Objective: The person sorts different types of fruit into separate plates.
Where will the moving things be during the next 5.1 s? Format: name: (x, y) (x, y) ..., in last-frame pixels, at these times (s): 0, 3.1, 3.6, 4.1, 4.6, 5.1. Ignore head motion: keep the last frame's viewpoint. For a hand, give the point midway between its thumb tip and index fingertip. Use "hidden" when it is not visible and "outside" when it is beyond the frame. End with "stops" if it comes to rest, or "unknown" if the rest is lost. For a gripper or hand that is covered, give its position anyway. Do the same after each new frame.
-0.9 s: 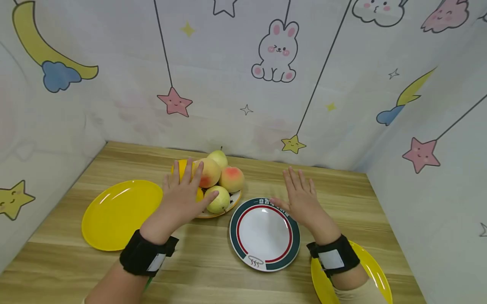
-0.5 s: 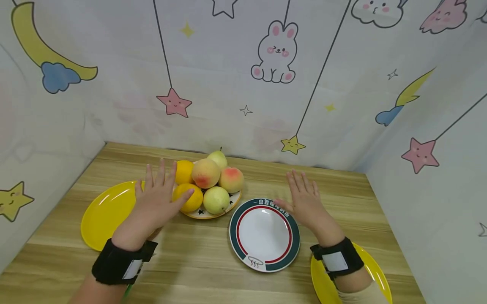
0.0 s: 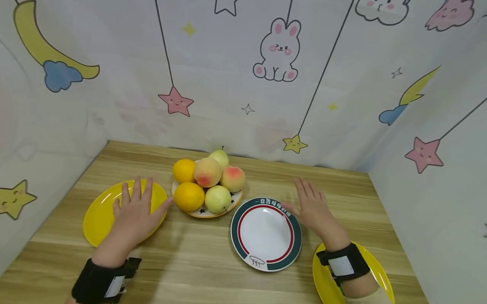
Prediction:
yellow plate: (125, 214) hidden hidden (193, 263) stops
white plate with green and red rim: (266, 234) (296, 204) (298, 200) (300, 198) stops
right hand: (284, 191) (316, 204) (318, 201) (320, 199) stops

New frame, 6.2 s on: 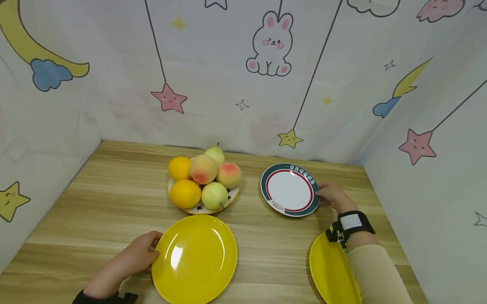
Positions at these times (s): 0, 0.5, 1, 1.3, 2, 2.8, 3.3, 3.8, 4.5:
yellow plate: (348, 271) (348, 271) (348, 271) (348, 271) (342, 268) (303, 261) (290, 260) (294, 260) (295, 259)
right hand: (310, 191) (320, 190) (342, 219) unknown

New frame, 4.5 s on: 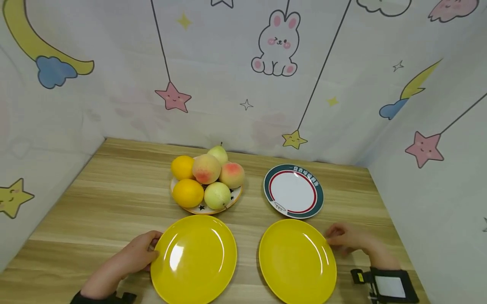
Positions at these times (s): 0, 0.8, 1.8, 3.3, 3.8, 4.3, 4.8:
right hand: (321, 235) (317, 194) (313, 193) (228, 155) (191, 163) (188, 173) (192, 174)

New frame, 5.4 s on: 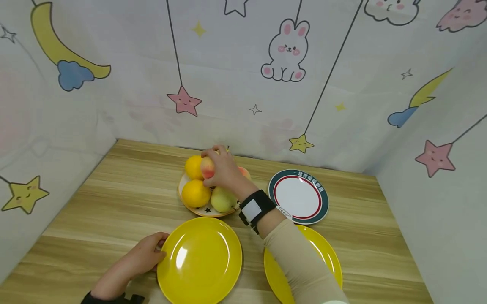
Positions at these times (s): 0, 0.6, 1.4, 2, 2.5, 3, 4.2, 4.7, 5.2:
peach: (212, 167) (223, 154) (230, 162) (224, 174) (217, 188) (206, 208) (194, 248) (191, 269) (192, 271)
right hand: (200, 169) (213, 154) (220, 163) (214, 176) (207, 190) (198, 212) (187, 252) (186, 273) (185, 275)

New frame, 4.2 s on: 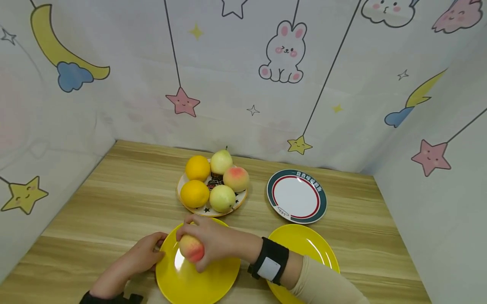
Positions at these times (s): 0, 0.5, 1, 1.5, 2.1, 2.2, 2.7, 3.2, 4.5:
peach: (193, 247) (190, 268) (191, 271) (192, 265) (192, 259) stops
right hand: (186, 251) (185, 273) (184, 275) (182, 265) (182, 255) (181, 252) (179, 240) (189, 208) (229, 155)

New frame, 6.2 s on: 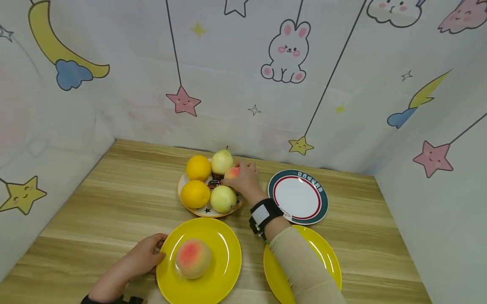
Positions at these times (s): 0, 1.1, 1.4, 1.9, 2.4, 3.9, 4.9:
peach: (237, 177) (241, 175) (239, 175) (236, 175) (231, 182) (231, 230) (224, 251)
right hand: (225, 173) (231, 170) (230, 171) (229, 172) (223, 180) (222, 228) (214, 252)

